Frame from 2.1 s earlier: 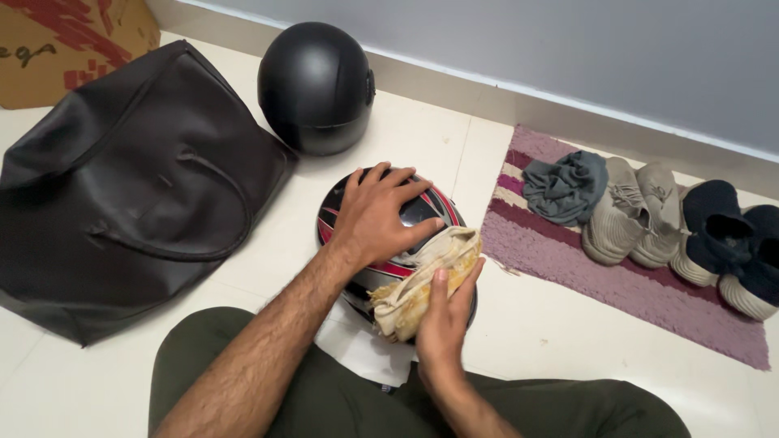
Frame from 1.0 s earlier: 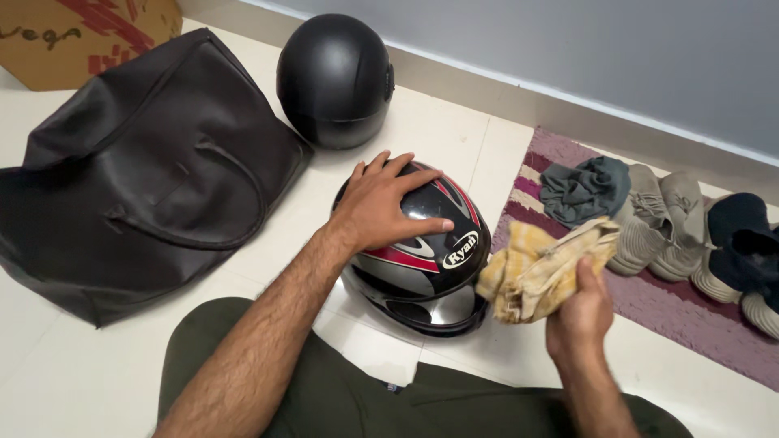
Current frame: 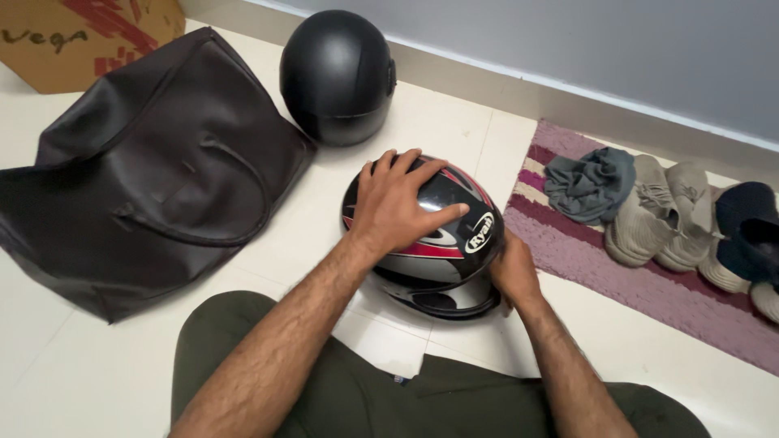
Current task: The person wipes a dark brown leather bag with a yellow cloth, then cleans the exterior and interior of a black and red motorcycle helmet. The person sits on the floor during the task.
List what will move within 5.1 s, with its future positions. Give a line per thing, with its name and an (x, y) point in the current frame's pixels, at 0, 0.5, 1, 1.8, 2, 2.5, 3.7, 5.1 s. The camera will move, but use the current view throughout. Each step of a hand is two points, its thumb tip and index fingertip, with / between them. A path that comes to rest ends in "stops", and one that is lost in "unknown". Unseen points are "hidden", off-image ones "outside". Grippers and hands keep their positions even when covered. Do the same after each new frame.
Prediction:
yellow checked cloth: (507, 284) (497, 306) (488, 328) (490, 327) (491, 339) (491, 319) (484, 335) (474, 331)
right hand: (490, 243)/(486, 224) (502, 265)/(507, 261) (502, 265)/(507, 277) (500, 264)/(503, 265) (502, 278)/(510, 294) (502, 258)/(507, 258) (493, 283)/(511, 296) (484, 289)/(503, 305)

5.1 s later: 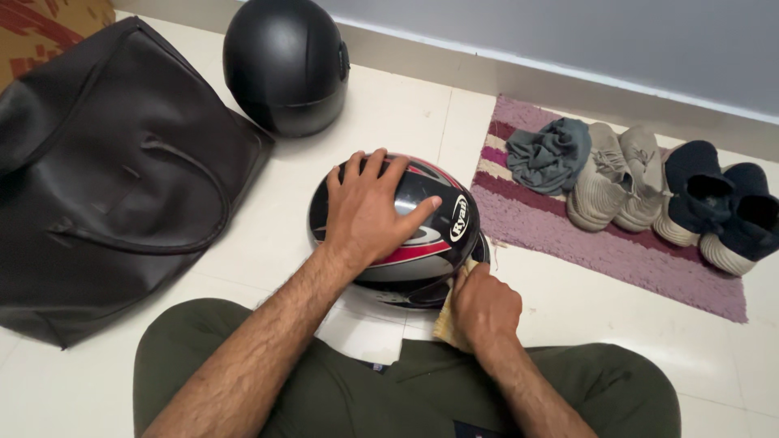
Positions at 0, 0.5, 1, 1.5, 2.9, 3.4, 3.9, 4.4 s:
black and red motorcycle helmet: (397, 232) (396, 237) (387, 259) (385, 265) stops
yellow checked cloth: (453, 314) (456, 314) (466, 300) (457, 318) (463, 310) (444, 330) (464, 313) (471, 287)
left hand: (433, 206)/(402, 161) (432, 208)/(395, 165) (437, 243)/(415, 179) (437, 253)/(418, 188) (437, 245)/(415, 188) (438, 248)/(416, 188) (435, 244)/(412, 193) (433, 253)/(415, 198)
right hand: (459, 272)/(479, 286) (464, 271)/(486, 279) (479, 257)/(486, 252) (465, 282)/(481, 274) (470, 267)/(485, 269) (453, 309)/(466, 308) (463, 284)/(480, 280) (470, 258)/(484, 254)

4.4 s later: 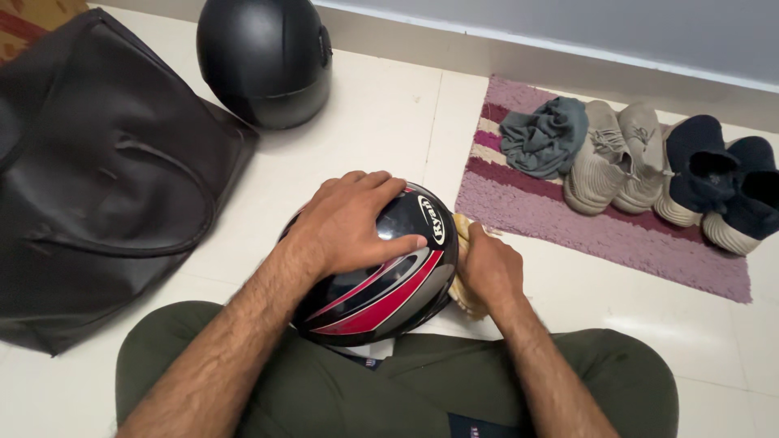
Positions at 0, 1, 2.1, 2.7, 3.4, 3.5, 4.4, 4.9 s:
black and red motorcycle helmet: (370, 263) (367, 256) (358, 252) (356, 255) (353, 253) (350, 254) stops
yellow checked cloth: (463, 277) (447, 312) (440, 312) (441, 311) (442, 307) (445, 303) (423, 320) (423, 308)
left hand: (418, 246)/(399, 188) (441, 252)/(405, 183) (426, 277)/(428, 206) (420, 285)/(427, 212) (430, 241)/(393, 185) (429, 244)/(392, 185) (417, 258)/(407, 191) (414, 263)/(405, 196)
right hand: (461, 247)/(475, 243) (454, 276)/(469, 278) (440, 284)/(466, 289) (442, 283)/(469, 287) (441, 268)/(468, 277) (439, 256)/(464, 263) (424, 291)/(459, 293) (424, 279)/(448, 252)

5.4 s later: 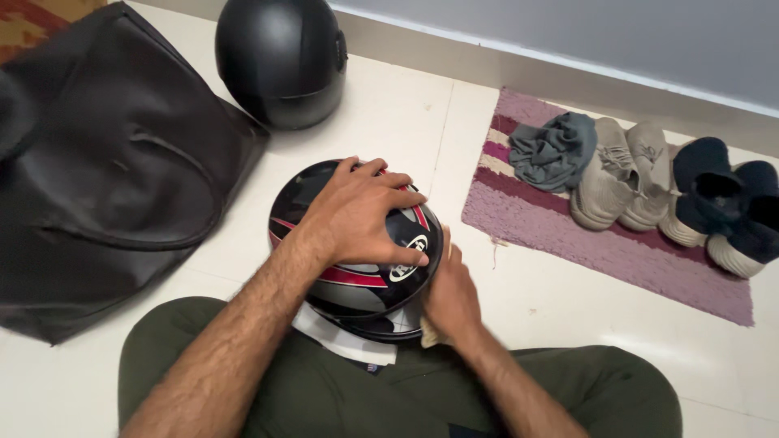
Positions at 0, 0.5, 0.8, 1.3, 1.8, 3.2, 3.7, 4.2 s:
yellow checked cloth: (431, 328) (421, 324) (428, 320) (418, 319) (431, 319) (406, 323) (409, 327) (399, 322)
left hand: (419, 269)/(416, 202) (420, 263)/(415, 197) (419, 265)/(418, 202) (425, 256)/(416, 197) (425, 255)/(416, 196) (425, 251)/(413, 193) (423, 255)/(417, 199) (430, 243)/(413, 186)
right hand: (421, 270)/(446, 225) (420, 301)/(459, 268) (424, 267)/(439, 239) (433, 294)/(463, 262) (429, 256)/(440, 241) (420, 342)/(419, 322) (413, 346)/(404, 304) (408, 341)/(410, 318)

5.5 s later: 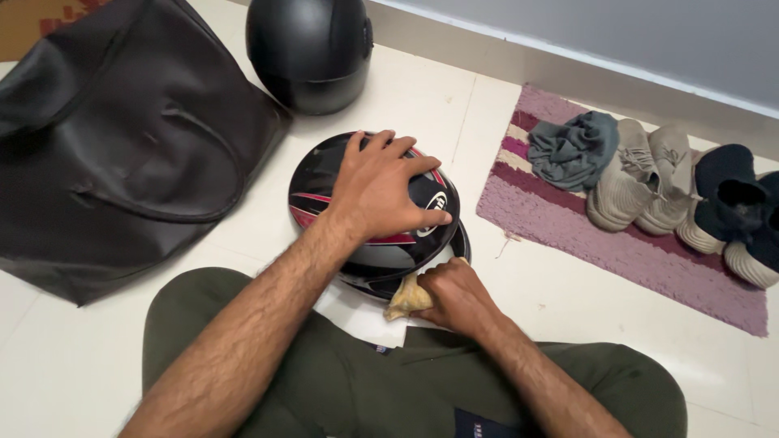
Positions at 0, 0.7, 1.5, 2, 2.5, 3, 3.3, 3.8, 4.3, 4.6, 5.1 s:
black and red motorcycle helmet: (377, 219) (378, 217) (376, 216) (374, 215) (376, 215) (376, 210) (386, 202) (407, 269) (442, 293) (459, 297) (451, 300)
yellow checked cloth: (410, 297) (404, 293) (407, 292) (408, 292) (405, 296) (408, 292) (400, 287) (511, 263) (565, 231) (608, 214) (658, 227)
left hand: (443, 225)/(433, 166) (443, 222)/(432, 162) (443, 217)/(431, 160) (442, 220)/(431, 167) (442, 221)/(431, 165) (446, 220)/(434, 161) (397, 140)/(382, 122) (391, 166)/(389, 164) (394, 200)/(380, 211) (404, 191)/(381, 217) (438, 218)/(463, 199)
right hand: (417, 315)/(430, 294) (402, 321)/(429, 291) (405, 318)/(435, 288) (402, 294)/(430, 274) (400, 311)/(437, 296) (405, 313)/(427, 282) (405, 302)/(423, 286) (511, 234)/(490, 243) (578, 212)/(554, 203) (627, 202)/(618, 184) (621, 245)/(676, 230)

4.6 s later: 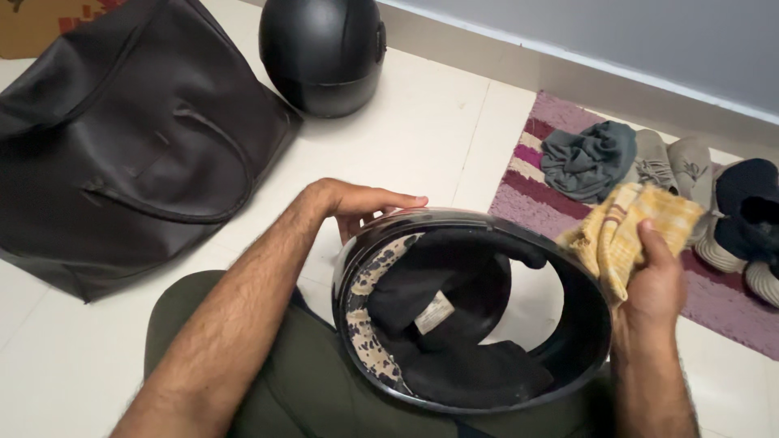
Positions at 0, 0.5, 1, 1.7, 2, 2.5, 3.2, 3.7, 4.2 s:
black and red motorcycle helmet: (469, 311) (461, 316) (467, 317) (465, 319) (474, 323) (472, 321) (474, 322) stops
yellow checked cloth: (627, 234) (685, 255) (449, 239) (402, 321) (444, 301) (399, 334) (410, 320) (466, 293) (317, 366)
left hand: (418, 202)/(392, 225) (452, 231)/(478, 212) (453, 210)/(469, 208) (456, 255)/(471, 226) (457, 273)/(477, 223) (464, 263)/(493, 220) (474, 249)/(493, 228) (489, 217)/(491, 227) (483, 223)/(495, 229)
right hand: (648, 223)/(638, 203) (645, 272)/(705, 260) (424, 275)/(411, 231) (417, 324)/(412, 313) (462, 312)/(465, 304) (405, 354)/(387, 333) (406, 316)/(416, 286) (488, 312)/(492, 275) (352, 393)/(324, 343)

